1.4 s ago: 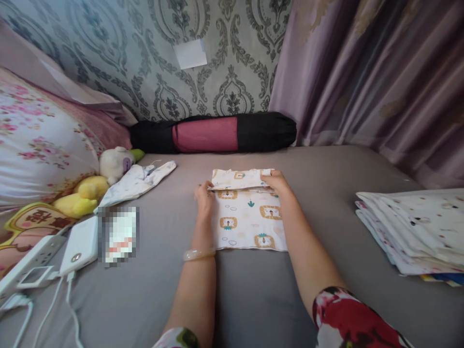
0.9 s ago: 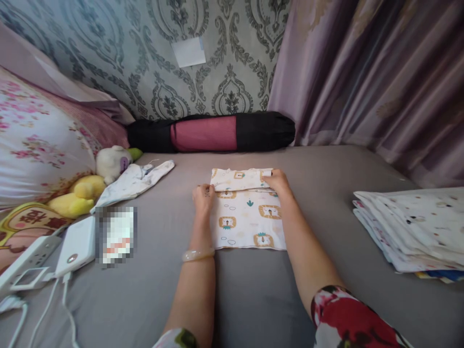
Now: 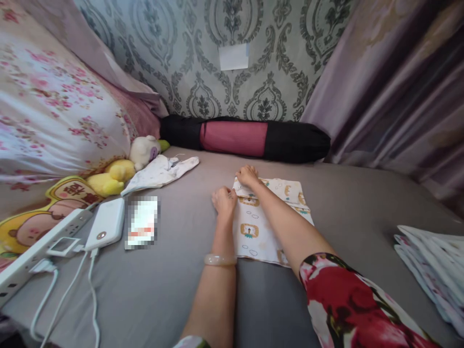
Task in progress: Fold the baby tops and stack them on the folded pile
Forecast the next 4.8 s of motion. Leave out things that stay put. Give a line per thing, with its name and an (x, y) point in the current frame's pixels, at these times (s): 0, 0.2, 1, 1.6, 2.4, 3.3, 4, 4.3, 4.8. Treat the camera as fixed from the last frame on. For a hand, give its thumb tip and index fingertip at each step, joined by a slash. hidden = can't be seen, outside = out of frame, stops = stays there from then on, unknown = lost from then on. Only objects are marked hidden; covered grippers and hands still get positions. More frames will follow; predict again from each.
left hand: (232, 190)/(230, 193) (230, 192)/(230, 190) (232, 190)/(232, 188) (253, 185)/(254, 179) (257, 186)/(254, 177) (254, 185)/(249, 177) (252, 185)/(246, 178) (252, 186)/(244, 178) (259, 189)/(257, 179)
right hand: (237, 173)/(239, 174) (237, 172)/(238, 173) (261, 180)/(259, 177) (258, 190)/(254, 180) (263, 186)/(264, 177) (278, 188)/(286, 178) (283, 191)/(288, 182) (284, 191)/(292, 182) (279, 190)/(282, 178)

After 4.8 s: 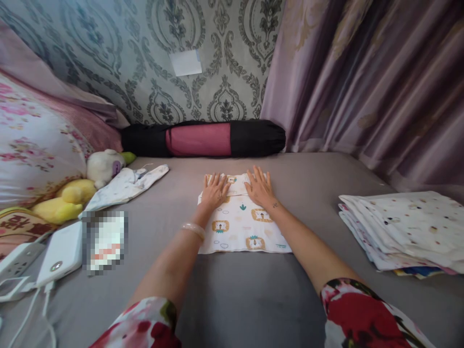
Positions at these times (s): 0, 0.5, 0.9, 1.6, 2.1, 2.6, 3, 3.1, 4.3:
white baby top with lion print: (241, 214) (241, 213) (239, 213) (237, 213) (237, 213) (238, 217) (238, 217) (238, 217) (238, 227)
left hand: (228, 186)/(226, 177) (230, 187)/(227, 179) (230, 190)/(233, 181) (215, 207)/(219, 200) (209, 212)/(211, 203) (235, 259)/(240, 246) (210, 255)/(217, 245) (201, 252)/(211, 244) (187, 259)/(199, 249)
right hand: (246, 183)/(248, 172) (245, 185)/(246, 176) (234, 190)/(232, 180) (250, 211)/(248, 197) (264, 215)/(259, 203) (256, 263)/(242, 247) (275, 260)/(260, 247) (284, 255)/(266, 247) (299, 253)/(281, 251)

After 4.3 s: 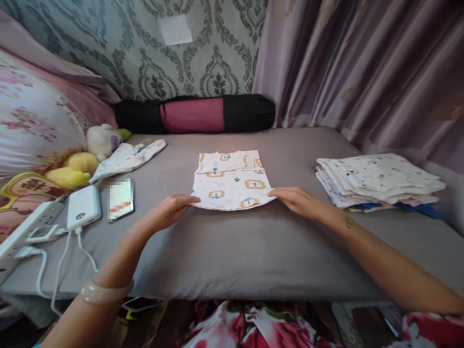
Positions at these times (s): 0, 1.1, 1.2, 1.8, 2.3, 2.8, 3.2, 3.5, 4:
white baby top with lion print: (231, 181) (231, 164) stops
left hand: (191, 205)/(200, 200) (201, 155)/(203, 156) (202, 154)/(203, 155) (201, 156)/(200, 157) (211, 155)/(209, 154) (227, 162)/(227, 156) (221, 162)/(216, 155) (216, 161)/(210, 157) (208, 162)/(204, 157)
right hand: (279, 197)/(266, 198) (262, 151)/(262, 151) (261, 150)/(262, 151) (261, 153)/(263, 154) (254, 150)/(255, 151) (230, 163)/(228, 156) (235, 162)/(236, 154) (244, 160)/(248, 153) (251, 160)/(256, 154)

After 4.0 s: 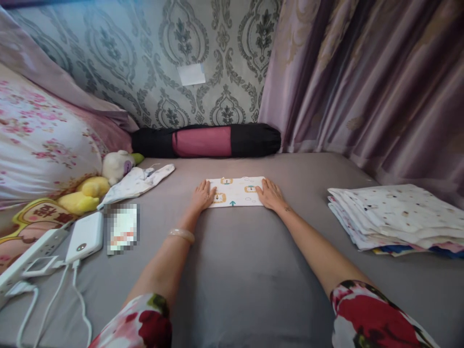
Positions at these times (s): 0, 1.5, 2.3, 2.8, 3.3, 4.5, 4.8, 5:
left hand: (214, 188)/(210, 182) (235, 190)/(232, 182) (226, 189)/(224, 183) (210, 192)/(209, 188) (195, 189)/(198, 192) stops
right hand: (258, 188)/(263, 180) (240, 188)/(242, 179) (229, 189)/(231, 180) (229, 188)/(230, 180) (218, 188)/(221, 180) (208, 188)/(211, 181) (201, 188)/(204, 180) (201, 189)/(204, 181)

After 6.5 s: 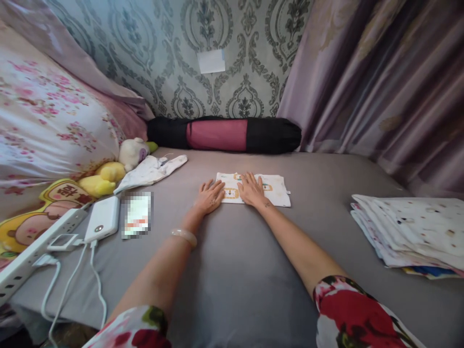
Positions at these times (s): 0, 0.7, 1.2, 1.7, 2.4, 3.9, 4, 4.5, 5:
white baby top with lion print: (252, 189) (251, 190) (250, 190) (252, 189) (250, 189) (249, 189) (250, 187) (253, 169) (253, 180)
left hand: (224, 192)/(225, 184) (224, 193)/(225, 184) (224, 193)/(225, 185) (224, 193)/(225, 185) (229, 183)/(226, 184) (224, 175)/(227, 173) (224, 173)/(226, 171) (224, 155)/(225, 153) (220, 174)/(225, 173)
right hand: (239, 184)/(241, 175) (245, 184)/(248, 176) (254, 185)/(257, 176) (264, 184)/(268, 176) (270, 183)/(272, 180) (276, 177)/(273, 175) (277, 175)/(274, 172) (289, 160)/(283, 158) (291, 180)/(284, 179)

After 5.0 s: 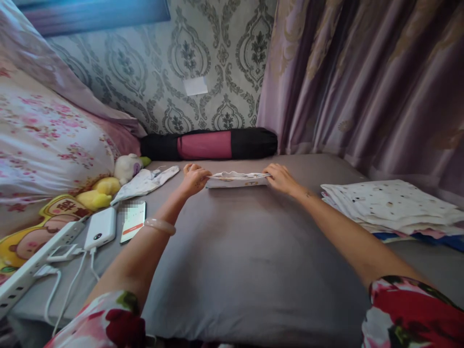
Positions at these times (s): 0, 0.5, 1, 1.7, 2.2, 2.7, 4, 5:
white baby top with lion print: (237, 180) (237, 194) (238, 195) (238, 195) (239, 196) (237, 196) (239, 196) (241, 196)
left hand: (207, 178)/(212, 177) (206, 206)/(215, 206) (222, 194)/(223, 194) (233, 192)/(229, 187) (222, 191)/(217, 189) (216, 193)/(214, 187) (215, 197)/(215, 191) (211, 196)/(212, 189)
right hand: (268, 177)/(263, 177) (270, 202)/(264, 203) (252, 194)/(251, 197) (239, 191)/(241, 184) (255, 189)/(258, 183) (252, 187)/(255, 180) (238, 192)/(242, 185) (223, 192)/(226, 185)

